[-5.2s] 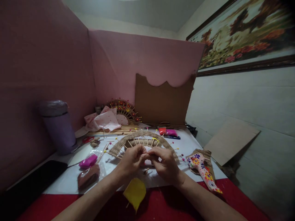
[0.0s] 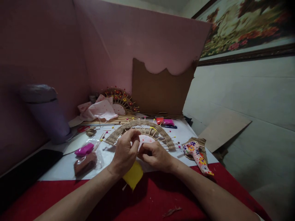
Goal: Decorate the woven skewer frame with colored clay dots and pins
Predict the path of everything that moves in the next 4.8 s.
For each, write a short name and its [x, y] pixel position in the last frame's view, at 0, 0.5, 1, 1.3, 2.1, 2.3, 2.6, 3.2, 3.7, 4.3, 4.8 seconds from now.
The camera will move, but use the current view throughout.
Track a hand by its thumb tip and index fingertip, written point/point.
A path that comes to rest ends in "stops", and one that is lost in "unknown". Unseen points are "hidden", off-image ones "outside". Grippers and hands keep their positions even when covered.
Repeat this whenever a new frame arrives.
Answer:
yellow clay packet: [134, 176] [134, 176] [134, 176] [134, 176] [134, 176] [137, 175] [120, 153] [92, 149] [89, 141] stops
magenta clay packet: [85, 150] [85, 150] [85, 150] [88, 146] [143, 151] [149, 144] [149, 143] [149, 145] [143, 147] [137, 147] [134, 155]
left hand: [135, 140]/[141, 137] [140, 139]/[143, 137] [93, 136]/[90, 132] [92, 144]/[88, 138] [139, 159]/[141, 143] [138, 183]/[138, 169] [121, 154]/[125, 143] [96, 160]/[95, 154] [122, 141]/[123, 140] [147, 147]/[146, 158] [139, 140]/[141, 159]
right hand: [141, 155]/[141, 158] [142, 154]/[140, 158] [140, 153]/[145, 159] [139, 156]/[143, 160] [145, 140]/[140, 141] [149, 133]/[145, 136] [150, 133]/[147, 136] [149, 135]/[147, 138] [144, 142]/[143, 136] [149, 137]/[147, 144] [147, 141]/[147, 151]

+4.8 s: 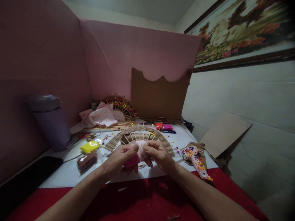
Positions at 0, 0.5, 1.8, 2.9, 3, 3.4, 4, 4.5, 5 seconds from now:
magenta clay packet: [131, 160] [131, 162] [132, 161] [131, 154] [131, 154] [143, 144] [131, 145] [131, 148] [130, 149]
left hand: [137, 145]/[139, 165] [137, 147]/[137, 167] [138, 147]/[137, 157] [140, 153]/[138, 146] [140, 152]/[137, 145] [137, 152]/[132, 154] [138, 153]/[136, 164] [136, 151]/[132, 163] [140, 159]/[138, 167]
right hand: [144, 146]/[145, 156] [144, 148]/[142, 159] [143, 149]/[146, 155] [144, 148]/[147, 152] [143, 148]/[146, 153] [147, 147]/[147, 152] [141, 157]/[140, 160] [145, 151]/[142, 153] [143, 151]/[135, 148]

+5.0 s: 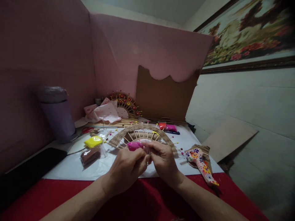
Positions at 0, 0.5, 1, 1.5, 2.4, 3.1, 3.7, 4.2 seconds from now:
magenta clay packet: [136, 146] [138, 145] [138, 150] [138, 151] [139, 151] [138, 152] [138, 149] [135, 148]
left hand: [145, 157]/[143, 164] [143, 144]/[141, 138] [144, 145]/[142, 146] [143, 143]/[140, 145] [142, 142]/[138, 149] [143, 144]/[138, 150] [141, 141]/[138, 147] [143, 147]/[138, 144]
right hand: [148, 149]/[140, 145] [149, 148]/[144, 139] [143, 152]/[142, 144] [143, 153]/[141, 147] [142, 151]/[144, 155] [142, 151]/[144, 155] [141, 151]/[139, 148] [143, 149]/[139, 148]

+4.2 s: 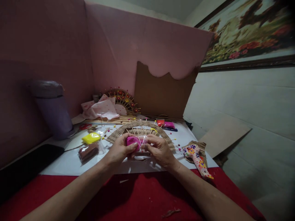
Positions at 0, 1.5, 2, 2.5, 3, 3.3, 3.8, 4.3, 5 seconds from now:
small lump of magenta clay: hidden [145, 140] [148, 141] [146, 142] [158, 133] [155, 137] [149, 141] [151, 140] [154, 142]
right hand: [141, 145]/[137, 144] [142, 145]/[140, 140] [142, 144]/[143, 144] [139, 150]/[143, 148] [151, 132]/[152, 135] [149, 139]/[148, 135] [143, 144]/[143, 141] [146, 138]/[148, 141] [144, 138]/[141, 140]

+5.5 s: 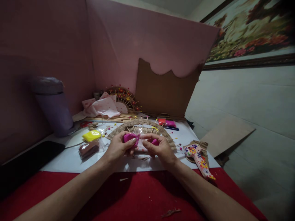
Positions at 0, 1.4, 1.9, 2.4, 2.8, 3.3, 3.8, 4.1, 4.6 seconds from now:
magenta clay packet: [131, 139] [136, 145] [136, 154] [139, 154] [139, 155] [139, 157] [139, 157] [141, 154] [139, 153]
left hand: [140, 139]/[135, 138] [143, 143]/[137, 139] [143, 142]/[139, 141] [143, 142]/[141, 141] [142, 141]/[140, 142] [143, 142]/[141, 143] [145, 143]/[141, 145] [141, 139]/[140, 142] [141, 138]/[139, 143]
right hand: [143, 141]/[141, 139] [146, 138]/[150, 142] [142, 141]/[147, 145] [145, 140]/[147, 145] [144, 141]/[147, 145] [144, 141]/[149, 145] [143, 142]/[147, 146] [147, 139]/[150, 142] [147, 137]/[148, 141]

